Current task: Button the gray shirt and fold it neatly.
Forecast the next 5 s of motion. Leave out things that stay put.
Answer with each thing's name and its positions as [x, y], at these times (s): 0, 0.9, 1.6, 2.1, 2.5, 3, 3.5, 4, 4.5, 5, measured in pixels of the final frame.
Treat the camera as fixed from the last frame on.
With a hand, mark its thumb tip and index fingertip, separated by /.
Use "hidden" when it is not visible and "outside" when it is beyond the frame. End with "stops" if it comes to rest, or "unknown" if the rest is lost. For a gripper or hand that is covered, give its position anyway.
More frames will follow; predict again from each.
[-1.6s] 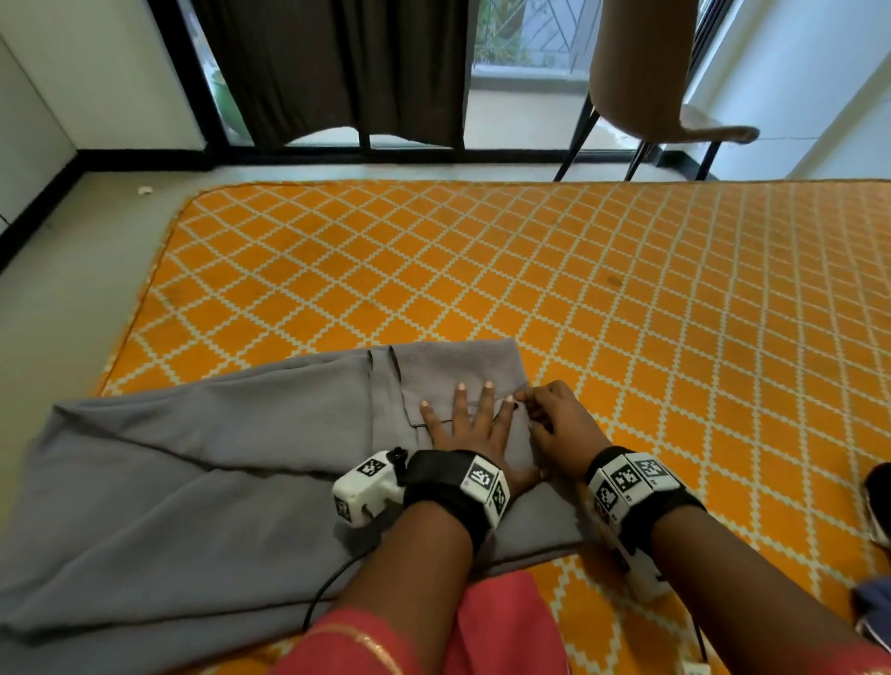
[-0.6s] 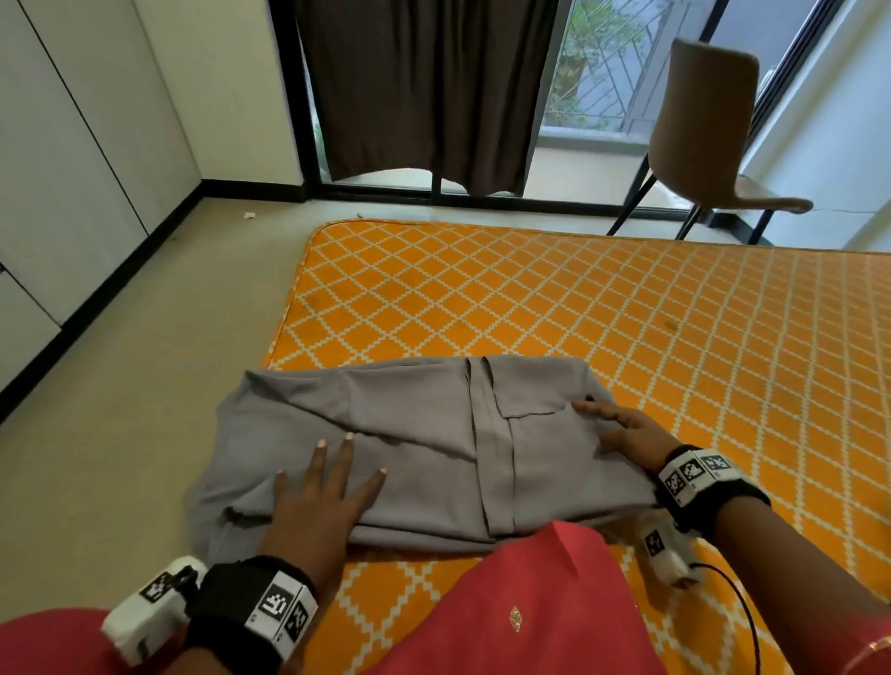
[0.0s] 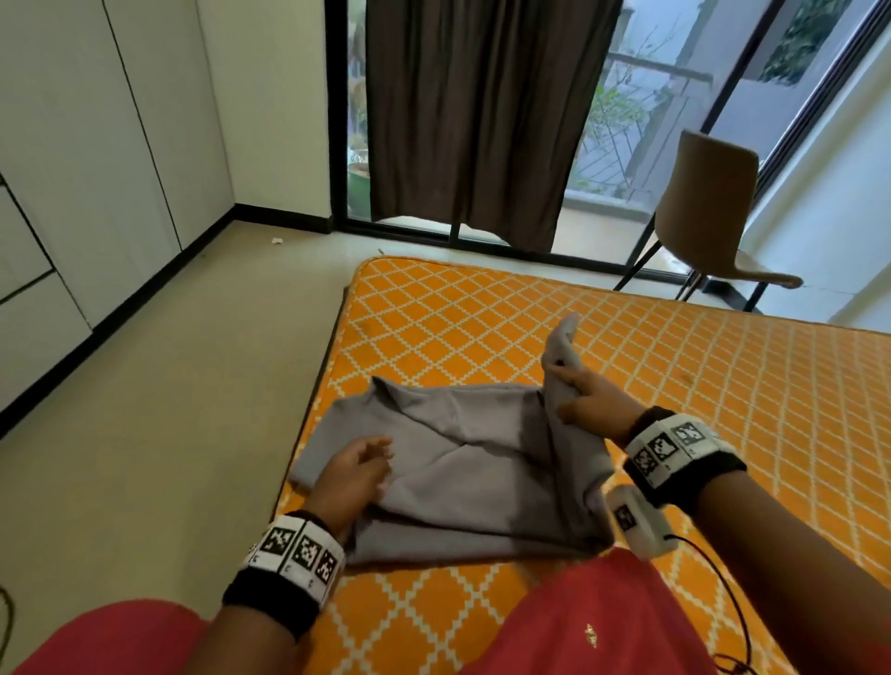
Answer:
gray button-up shirt: [466, 466] [408, 469] [420, 464] [414, 463] stops
left hand: [384, 463]/[393, 446] [366, 478]/[379, 463] [452, 435]/[465, 426] [485, 442]/[485, 433] [476, 444]/[480, 448] [478, 440]/[477, 442] [475, 436]/[472, 443] [470, 433]/[469, 438] [471, 442]/[468, 441] [475, 438]/[474, 445]
right hand: [558, 412]/[542, 365] [446, 427]/[443, 414] [487, 442]/[478, 429] [490, 437]/[481, 437] [482, 435]/[479, 438] [480, 437]/[477, 438] [486, 434]/[476, 440] [480, 444]/[473, 441] [481, 443]/[473, 446] [510, 413]/[504, 409]

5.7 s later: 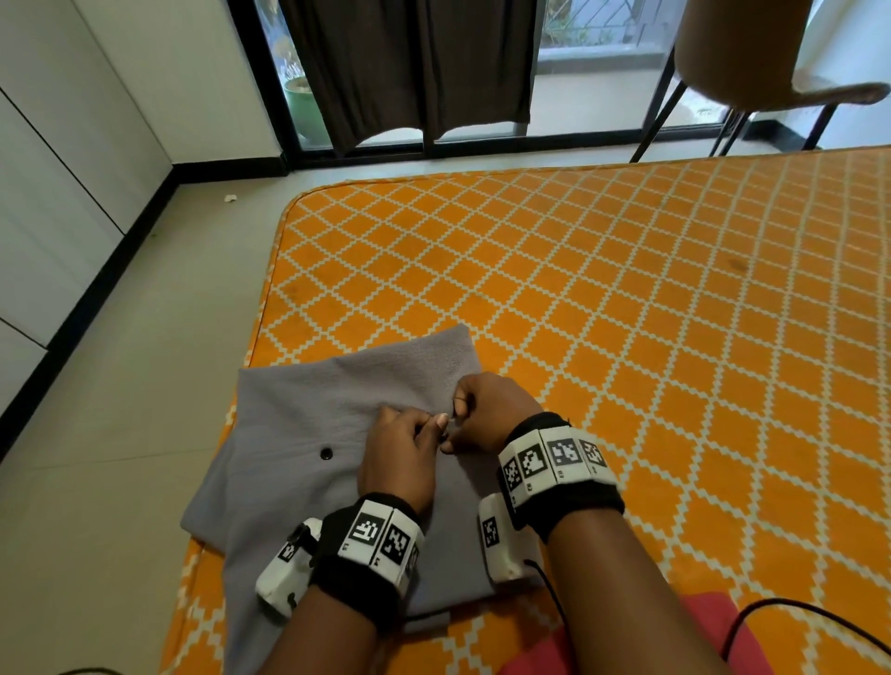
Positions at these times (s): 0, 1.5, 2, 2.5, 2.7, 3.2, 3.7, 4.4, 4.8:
gray button-up shirt: [351, 473] [392, 486] [352, 494] [381, 335] [407, 198] [352, 482] [352, 513] [329, 499] [316, 553]
left hand: [437, 411]/[440, 436] [416, 430]/[404, 412] [358, 617]/[328, 476] [288, 477]/[291, 464] [266, 469]/[288, 467] [139, 461]/[231, 478] [213, 510]/[195, 492] [201, 561]/[194, 483] [219, 582]/[213, 561]
right hand: [445, 448]/[462, 419] [460, 439]/[470, 373] [424, 466]/[408, 392] [415, 265]/[373, 197] [395, 145]/[335, 82] [239, 585]/[244, 526] [402, 546]/[462, 493] [440, 500]/[468, 452] [443, 505]/[471, 443]

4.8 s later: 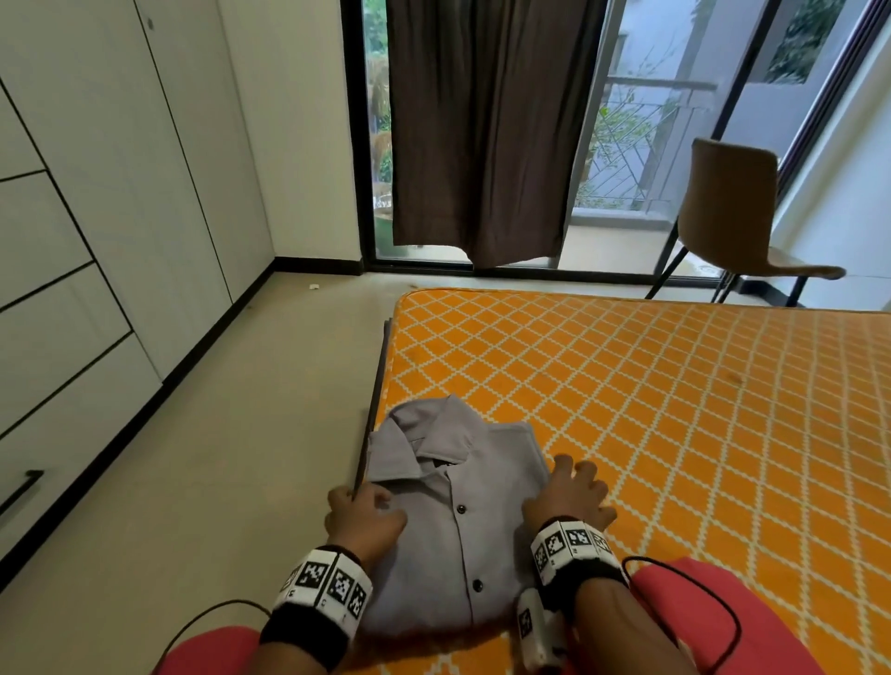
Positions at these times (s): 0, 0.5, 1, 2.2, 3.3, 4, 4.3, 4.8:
left hand: [400, 517]/[394, 505] [407, 464]/[401, 456] [394, 441]/[394, 440] [408, 435]/[398, 395] [375, 440]/[385, 425] [407, 444]/[388, 411] [411, 447]/[385, 414] [476, 471]/[451, 484]
right hand: [536, 498]/[554, 461] [436, 449]/[433, 432] [446, 416]/[464, 439] [494, 440]/[483, 404] [507, 414]/[489, 414] [488, 439]/[462, 417] [469, 463]/[461, 461] [468, 465]/[467, 459]

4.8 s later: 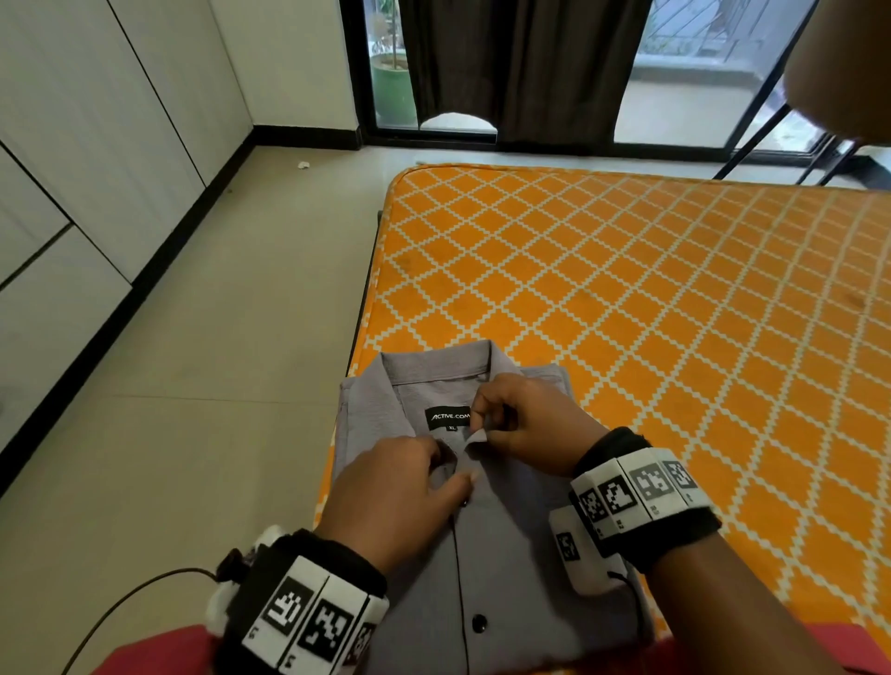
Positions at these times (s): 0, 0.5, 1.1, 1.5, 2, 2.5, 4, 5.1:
gray button-up shirt: [471, 512] [472, 509] [474, 508] [474, 509] [466, 512] [468, 512] [451, 448] [455, 435]
left hand: [485, 461]/[449, 470] [455, 448]/[449, 430] [457, 443]/[463, 446] [463, 426]/[453, 419] [357, 406]/[351, 404] [375, 439]/[366, 458] [460, 503]/[444, 479] [385, 492]/[322, 477]
right hand: [475, 438]/[474, 430] [550, 373]/[551, 366] [564, 373]/[582, 387] [560, 393]/[578, 392] [561, 392]/[575, 393] [551, 440]/[530, 380] [460, 502]/[475, 444] [591, 496]/[587, 501]

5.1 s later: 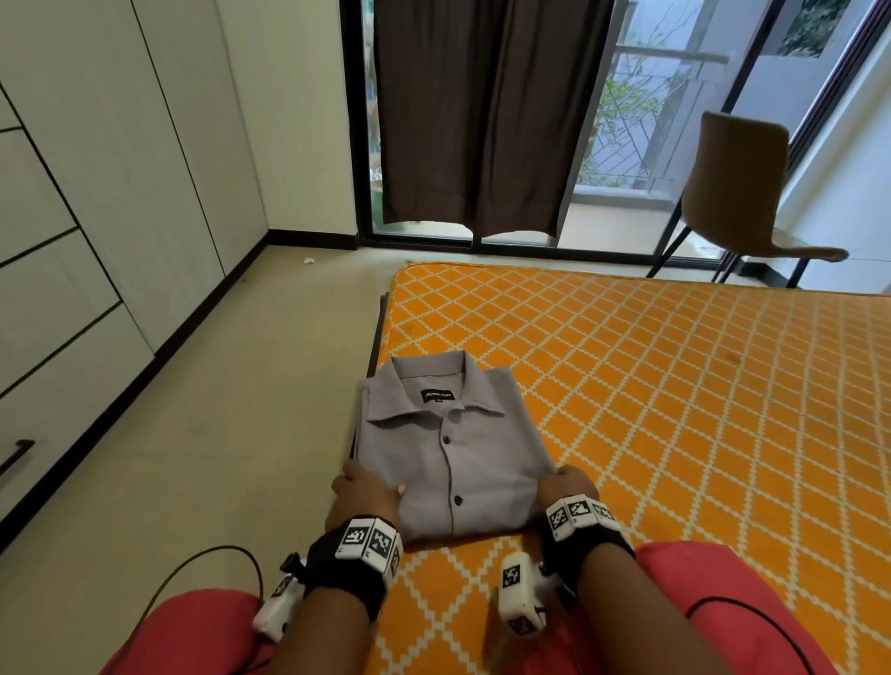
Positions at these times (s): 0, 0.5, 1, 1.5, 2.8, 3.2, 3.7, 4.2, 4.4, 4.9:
left hand: [400, 480]/[352, 472] [460, 474]/[428, 440] [419, 465]/[351, 458] [461, 440]/[431, 391] [483, 483]/[449, 420] [498, 519]/[461, 438] [379, 487]/[357, 483] [393, 466]/[355, 488] [391, 469]/[346, 479] [383, 450]/[347, 452]
right hand: [548, 482]/[547, 489] [456, 478]/[465, 438] [506, 458]/[553, 444] [459, 427]/[472, 389] [485, 392]/[500, 372] [532, 474]/[549, 476] [553, 500]/[558, 497] [531, 465]/[546, 474] [535, 474]/[565, 450] [511, 459]/[508, 407]

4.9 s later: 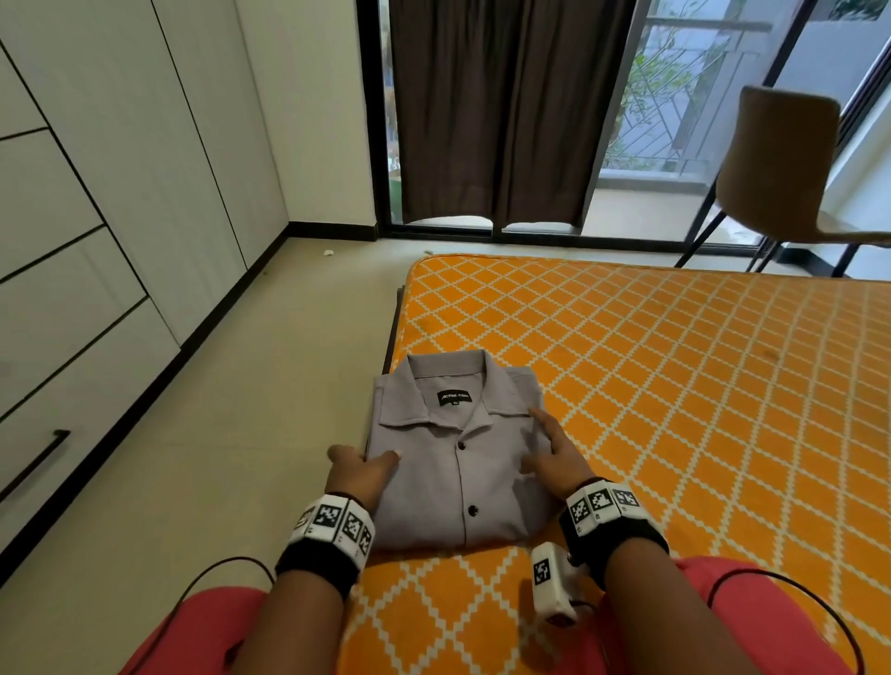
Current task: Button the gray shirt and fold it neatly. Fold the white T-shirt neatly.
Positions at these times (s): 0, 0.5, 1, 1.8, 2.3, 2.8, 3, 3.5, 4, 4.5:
gray button-up shirt: [461, 454] [458, 453] [455, 374] [472, 284] [475, 285] [475, 285] [475, 285] hidden hidden hidden
left hand: [395, 452]/[360, 452] [412, 469]/[413, 420] [422, 377]/[427, 329] [422, 307]/[385, 276] [454, 354]/[417, 311] [517, 474]/[505, 448] [727, 489]/[698, 464] outside outside outside
right hand: [527, 463]/[524, 408] [503, 451]/[499, 407] [484, 368]/[480, 315] [522, 308]/[543, 280] [532, 345]/[563, 337] [658, 394]/[657, 369] outside outside outside outside

